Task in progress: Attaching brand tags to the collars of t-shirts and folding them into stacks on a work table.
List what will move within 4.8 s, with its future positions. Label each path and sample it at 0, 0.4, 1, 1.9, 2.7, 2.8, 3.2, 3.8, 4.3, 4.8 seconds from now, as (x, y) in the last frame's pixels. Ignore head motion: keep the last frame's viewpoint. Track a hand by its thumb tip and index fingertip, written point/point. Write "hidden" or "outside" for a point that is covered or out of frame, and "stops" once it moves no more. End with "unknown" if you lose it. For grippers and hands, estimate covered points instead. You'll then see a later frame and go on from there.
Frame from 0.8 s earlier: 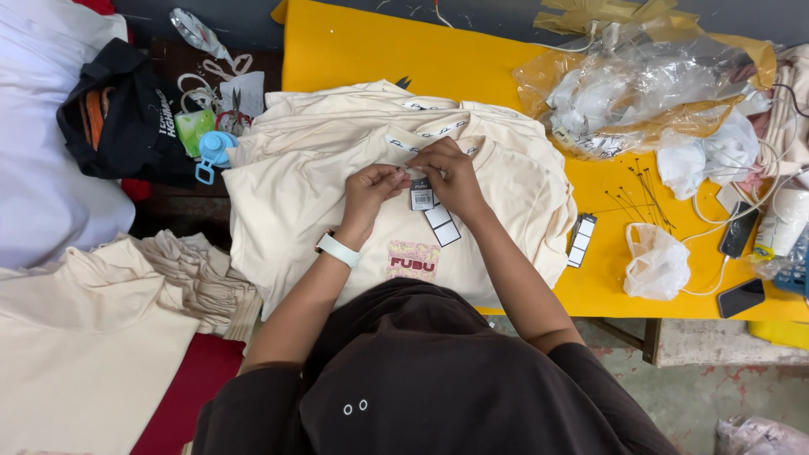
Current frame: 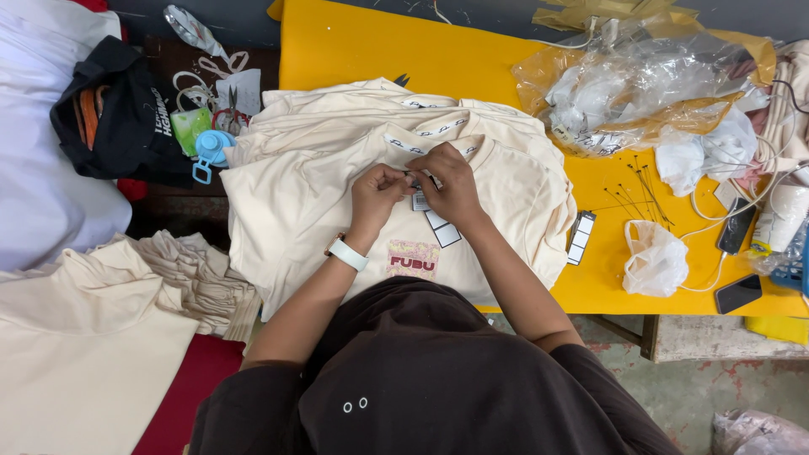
cream FUBU t-shirt: (398, 227) (398, 227) (398, 227) (398, 227) (398, 227) (398, 227) (398, 227) (418, 212) (428, 289) outside
black and white hang tags on a string: (432, 212) (432, 212) (436, 223) (444, 210) (444, 210) (444, 210) (444, 210) (443, 215) (471, 333) outside
left hand: (410, 179)/(406, 176) (410, 176)/(406, 175) (408, 189)/(407, 192) (363, 82)/(351, 70) (370, 85)/(367, 75) (363, 73)/(370, 70) (370, 205)/(375, 194) (281, 316)/(268, 310) outside outside
right hand: (412, 168)/(409, 167) (414, 168)/(411, 167) (411, 179)/(405, 185) (472, 143)/(469, 144) (467, 149)/(470, 145) (505, 144)/(501, 141) (583, 285)/(577, 292) (537, 310)/(548, 315) (631, 300)/(644, 285) (427, 371)/(402, 345)

